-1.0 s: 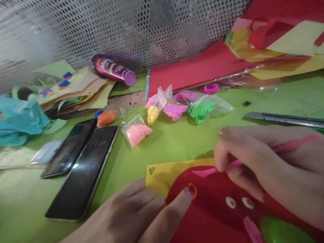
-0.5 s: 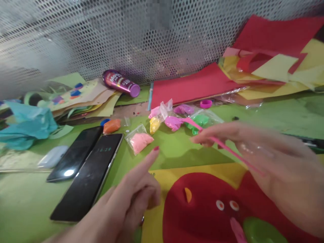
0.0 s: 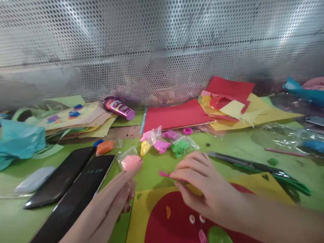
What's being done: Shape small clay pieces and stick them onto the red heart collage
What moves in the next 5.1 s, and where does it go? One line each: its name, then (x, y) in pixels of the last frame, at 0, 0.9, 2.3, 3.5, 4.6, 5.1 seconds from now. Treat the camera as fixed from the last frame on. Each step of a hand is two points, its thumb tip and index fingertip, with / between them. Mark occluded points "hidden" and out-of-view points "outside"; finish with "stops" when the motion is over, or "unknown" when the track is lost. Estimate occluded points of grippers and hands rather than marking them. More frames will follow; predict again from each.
small bag of bright pink clay: (147, 136) (149, 136) (172, 146) (177, 156) (160, 149) (149, 146)
right hand: (179, 181)/(170, 179) (179, 168)/(179, 164) (191, 158)/(187, 162) (200, 164)/(189, 178) (200, 135)/(198, 140) (196, 167)/(195, 176)

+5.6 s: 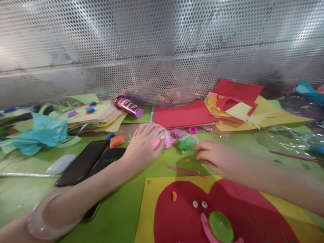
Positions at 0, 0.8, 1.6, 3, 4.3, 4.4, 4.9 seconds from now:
small orange clay piece: (174, 196) (174, 194) (183, 191) (178, 174) (181, 181) (180, 182) (182, 184)
left hand: (163, 139)/(166, 132) (174, 199)/(175, 194) (186, 194)/(184, 188) (173, 172)/(178, 173) (179, 177)/(178, 185) (178, 174)/(178, 185) (180, 176)/(179, 188)

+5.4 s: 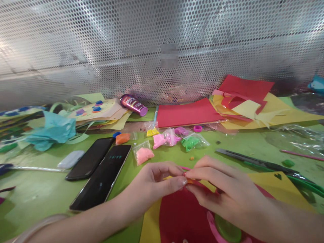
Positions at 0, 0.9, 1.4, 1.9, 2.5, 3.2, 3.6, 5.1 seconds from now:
right hand: (192, 182)/(188, 182) (194, 181)/(188, 179) (197, 177)/(191, 181) (195, 178)/(189, 180) (196, 177)/(192, 180) (196, 179)/(193, 182) (197, 179)/(191, 178) (192, 178)/(183, 180)

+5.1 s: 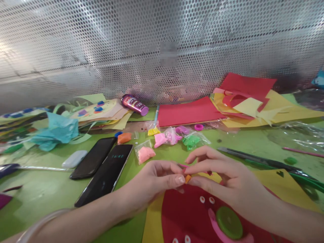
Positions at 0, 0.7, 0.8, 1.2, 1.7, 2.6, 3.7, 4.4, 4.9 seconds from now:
small orange clay piece: (188, 178) (187, 175) (187, 175) (186, 174) (187, 171) (186, 176) (190, 189) (191, 185) (190, 188)
left hand: (190, 178)/(187, 180) (187, 175)/(185, 179) (187, 174)/(185, 178) (185, 171)/(184, 177) (187, 170)/(186, 177) (185, 178)/(187, 174) (191, 190)/(189, 185) (189, 184)/(188, 178) (190, 184)/(184, 173)
right hand: (193, 176)/(184, 178) (196, 175)/(183, 177) (196, 175)/(184, 178) (197, 169)/(186, 170) (192, 172)/(187, 175) (191, 168)/(188, 171) (188, 193)/(195, 183) (191, 188)/(191, 181) (191, 189)/(186, 188)

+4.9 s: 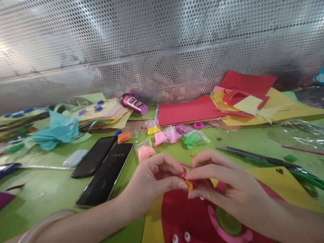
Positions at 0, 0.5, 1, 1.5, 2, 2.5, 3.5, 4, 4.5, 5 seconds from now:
small orange clay piece: (189, 185) (190, 186) (189, 184) (189, 185) (185, 177) (184, 176) (183, 173) (181, 171) (181, 169) (179, 168)
left hand: (189, 182)/(184, 171) (190, 183)/(185, 171) (190, 184)/(186, 168) (192, 188)/(188, 166) (188, 179)/(185, 162) (187, 177)/(185, 163) (188, 174)/(184, 167) (186, 170)/(182, 166) (184, 168)/(182, 166) (183, 169)/(179, 168)
right hand: (190, 187)/(185, 185) (190, 188)/(186, 184) (190, 187)/(186, 183) (189, 187)/(186, 183) (204, 177)/(184, 178) (206, 180)/(183, 180) (213, 140)/(205, 151) (202, 144)/(196, 147) (206, 166)/(212, 177) (209, 156)/(206, 162)

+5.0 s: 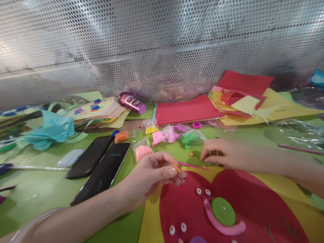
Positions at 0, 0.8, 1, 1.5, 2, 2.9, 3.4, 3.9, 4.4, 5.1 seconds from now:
small orange clay piece: (177, 168) (180, 174) (180, 174) (179, 173) (177, 171) (180, 176) stops
left hand: (181, 169)/(176, 168) (184, 172)/(180, 172) (183, 172)/(180, 172) (184, 173)/(179, 172) (181, 168)/(177, 170) (183, 174)/(185, 175) (183, 175)/(181, 175) stops
right hand: (207, 156)/(204, 162) (223, 165)/(204, 164) (221, 166)/(204, 165) (219, 166)/(204, 164) (221, 166)/(204, 163) (216, 164)/(205, 164) (218, 161)/(202, 161) (213, 160)/(206, 163) (213, 161)/(211, 161) (208, 166)/(198, 170)

